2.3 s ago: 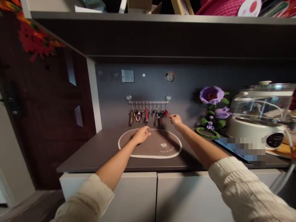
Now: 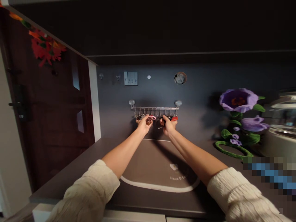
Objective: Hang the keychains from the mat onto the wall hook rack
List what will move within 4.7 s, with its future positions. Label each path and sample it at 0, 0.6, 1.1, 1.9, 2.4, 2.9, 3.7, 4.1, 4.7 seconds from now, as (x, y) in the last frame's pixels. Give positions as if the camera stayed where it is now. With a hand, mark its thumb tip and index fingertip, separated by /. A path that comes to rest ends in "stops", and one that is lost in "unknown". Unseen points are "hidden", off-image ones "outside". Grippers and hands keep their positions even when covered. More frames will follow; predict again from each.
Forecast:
pink loop keychain: (153, 118) (150, 114) (132, 157) hidden hidden (128, 156) (128, 156) (128, 156) hidden
brown strap keychain: (139, 118) (137, 106) (140, 124) (145, 163) stops
red strap keychain: (152, 124) (152, 124) (152, 124) (153, 116) (166, 146) hidden hidden hidden (167, 149)
small silver key bunch: (149, 122) (145, 139) (140, 159) hidden hidden hidden hidden hidden hidden
key bunch with red fob: (173, 118) (171, 109) (161, 152) (166, 158) stops
left hand: (148, 113)/(146, 115) (149, 109)/(141, 105) (148, 148)/(145, 147) (149, 161)/(151, 150) (144, 149)/(144, 142) (130, 129)/(125, 143) (129, 133)/(127, 149) (140, 140)/(140, 140) (139, 150)/(142, 151)
right hand: (163, 114)/(171, 118) (161, 109)/(169, 106) (160, 143)/(161, 135) (153, 112)/(153, 115) (165, 144)/(160, 139) (165, 126)/(168, 146) (165, 133)/(168, 151) (148, 131)/(148, 136) (149, 140)/(147, 140)

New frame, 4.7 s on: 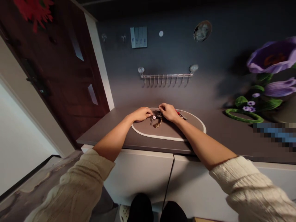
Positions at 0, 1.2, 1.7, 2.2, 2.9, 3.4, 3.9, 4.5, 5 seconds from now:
pink loop keychain: hidden (144, 114) (148, 114) (145, 108) (142, 91) (141, 92) (142, 93) stops
left hand: (151, 115)/(154, 117) (151, 106)/(151, 106) (152, 104)/(151, 103) (147, 97)/(148, 99) (140, 101)/(142, 103) (140, 101)/(142, 103) (141, 102)/(143, 105) (146, 108)/(148, 108) (147, 111)/(149, 111)
right hand: (160, 108)/(158, 108) (154, 110)/(153, 109) (154, 105)/(154, 106) (152, 97)/(153, 99) (147, 82)/(147, 83) (147, 85)/(146, 85) unknown

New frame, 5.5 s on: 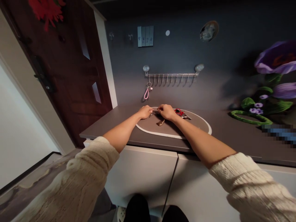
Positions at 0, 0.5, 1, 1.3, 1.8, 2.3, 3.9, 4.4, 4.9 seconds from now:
small silver key bunch: (152, 113) (151, 113) (151, 112) (154, 110) (154, 109) (156, 107) (154, 89) stops
left hand: (152, 111)/(154, 111) (152, 110)/(152, 111) (153, 105)/(154, 106) (154, 103)/(155, 103) (155, 101)/(155, 102) (153, 100)/(155, 101) (152, 110)/(153, 112) (152, 111)/(152, 113) unknown
right hand: (159, 110)/(157, 110) (159, 110)/(157, 111) (159, 110)/(157, 110) (158, 107)/(156, 107) (156, 104)/(156, 105) (158, 103)/(157, 104) (156, 84)/(156, 84) (157, 89)/(157, 88) (162, 98)/(162, 96)

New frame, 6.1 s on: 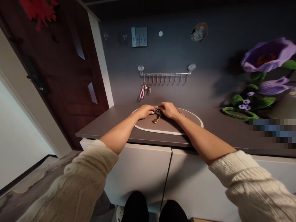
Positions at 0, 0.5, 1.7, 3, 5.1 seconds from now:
dark key bunch: (157, 112) (156, 110) (153, 107) (156, 104) (153, 88)
left hand: (154, 113)/(157, 113) (154, 107)/(154, 109) (153, 104)/(154, 103) (155, 100)/(155, 101) (150, 112)/(151, 113)
right hand: (160, 108)/(158, 108) (160, 108)/(157, 108) (157, 103)/(157, 104) (157, 100)/(158, 102) (159, 87)/(158, 88)

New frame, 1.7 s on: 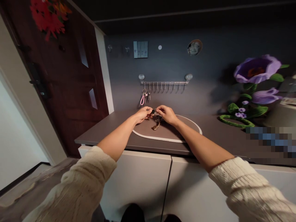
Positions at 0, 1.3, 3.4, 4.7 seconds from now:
dark key bunch: (153, 114) (155, 111) (153, 95) (153, 95)
left hand: (152, 111)/(153, 110) (154, 107)/(154, 108) (149, 119)/(150, 119) unknown
right hand: (157, 110)/(156, 111) (156, 107)/(157, 109) (158, 95)/(157, 95) (169, 110)/(167, 111)

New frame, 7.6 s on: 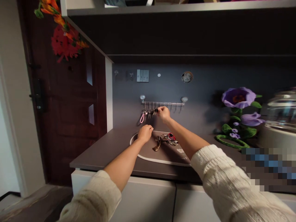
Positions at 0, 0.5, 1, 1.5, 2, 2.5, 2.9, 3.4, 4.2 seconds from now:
brown strap keychain: (157, 147) (157, 147) (157, 147) (157, 147) (157, 147) (156, 146) (158, 144) (159, 141) (161, 140)
left hand: (152, 128)/(153, 130) (152, 128)/(152, 130) (152, 129)/(153, 131) (155, 131)/(156, 132) (156, 137)/(158, 137) (155, 135)/(155, 136) (153, 130)/(154, 132) (152, 126)/(153, 127) (155, 125)/(155, 127)

